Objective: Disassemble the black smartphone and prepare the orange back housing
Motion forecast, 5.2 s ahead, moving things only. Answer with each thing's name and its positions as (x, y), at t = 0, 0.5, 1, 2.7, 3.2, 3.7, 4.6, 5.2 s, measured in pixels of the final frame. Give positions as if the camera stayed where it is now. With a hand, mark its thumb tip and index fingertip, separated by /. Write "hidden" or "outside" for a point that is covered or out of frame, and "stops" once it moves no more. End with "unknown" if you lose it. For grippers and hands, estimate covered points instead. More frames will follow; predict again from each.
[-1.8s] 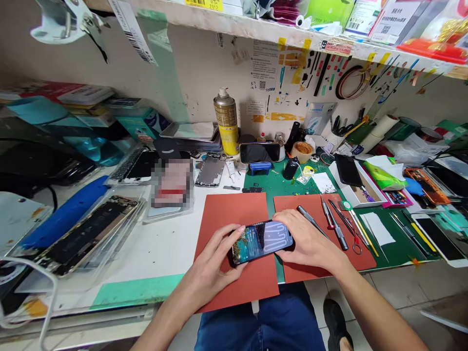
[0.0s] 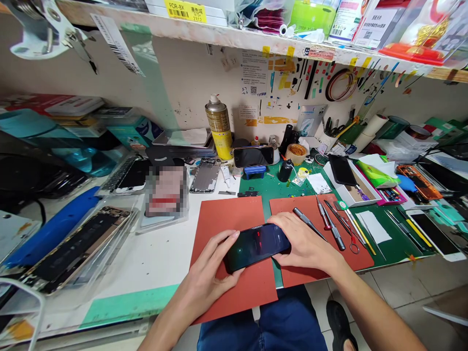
black smartphone body: (257, 246) (257, 245) (255, 246) (259, 248) (262, 259) (259, 253) (261, 252) (263, 252)
black smartphone screen panel: (257, 245) (257, 244) (255, 245) (259, 247) (262, 258) (259, 252) (261, 251) (263, 251)
left hand: (234, 263)/(238, 234) (235, 263)/(238, 234) (235, 263)/(239, 234) (237, 271)/(241, 234) (246, 291)/(246, 239) (241, 278)/(244, 236) (237, 272)/(247, 239) (241, 270)/(255, 238)
right hand: (279, 250)/(265, 229) (277, 255)/(268, 225) (287, 259)/(278, 251) (298, 252)/(291, 242) unknown

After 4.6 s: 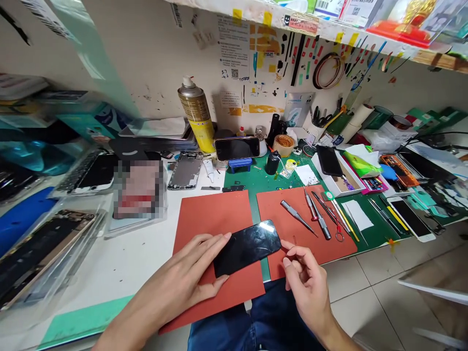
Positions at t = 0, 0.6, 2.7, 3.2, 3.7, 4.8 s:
black smartphone body: (247, 249) (248, 248) (245, 252) (243, 250) (237, 253) (234, 255)
black smartphone screen panel: (247, 248) (248, 247) (242, 228) (242, 226) (237, 227) (235, 228)
black tweezers: (325, 207) (325, 207) (322, 204) (306, 214) (282, 230) (273, 231)
left hand: (222, 271)/(231, 236) (226, 269)/(239, 235) (214, 235)/(222, 221) (214, 233)/(225, 220) (212, 232)/(225, 222) (210, 233)/(227, 226)
right hand: (284, 260)/(285, 260) (294, 253)/(292, 251) (329, 214)/(329, 218) unknown

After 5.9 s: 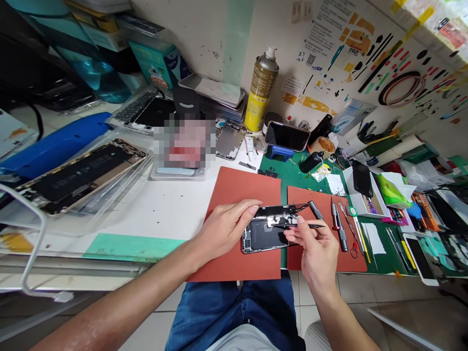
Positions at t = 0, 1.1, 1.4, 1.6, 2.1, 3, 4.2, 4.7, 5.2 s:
black smartphone screen panel: (274, 211) (275, 211) (274, 210) (274, 210) (276, 210) (277, 210) (276, 209) (264, 192) (267, 199)
black tweezers: (301, 226) (301, 235) (297, 236) (283, 236) (280, 238) (312, 218) (325, 223) (333, 220) (335, 222)
left hand: (254, 207)/(263, 206) (256, 208)/(262, 206) (256, 208)/(263, 205) (256, 208)/(263, 205) (255, 208)/(262, 206) (259, 211)/(259, 215) (258, 210)/(258, 214) (250, 196)/(243, 205) (254, 201)/(253, 198)
right hand: (299, 217)/(301, 224) (297, 235)/(294, 235) (293, 236)/(286, 236) (288, 246)/(277, 248) (279, 257)/(270, 266) (317, 212)/(315, 218) (328, 218)/(327, 221) (330, 224)/(326, 223) (310, 242)/(302, 235)

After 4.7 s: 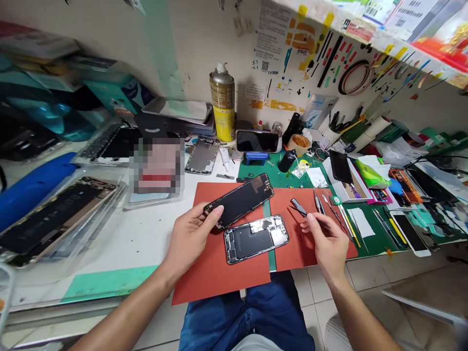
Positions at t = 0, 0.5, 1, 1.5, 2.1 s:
black smartphone screen panel: (239, 201) (240, 208) (262, 220) (275, 212) (280, 208)
left hand: (223, 208)/(220, 218) (224, 214)/(228, 210) (247, 234)/(251, 235) (207, 238)/(219, 250) (247, 236)/(252, 233)
right hand: (308, 219)/(307, 218) (290, 241)/(283, 236) (271, 233)/(266, 247) (285, 222)/(282, 242) (290, 219)/(287, 240)

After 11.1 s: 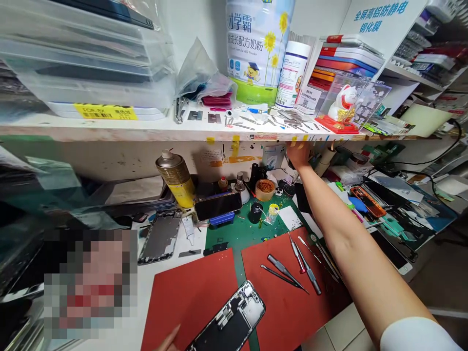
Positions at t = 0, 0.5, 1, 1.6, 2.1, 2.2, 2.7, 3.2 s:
orange tape roll: hidden hidden (314, 348) outside outside outside outside outside
right hand: (290, 139)/(290, 138) (286, 152)/(291, 148) outside outside outside outside outside outside

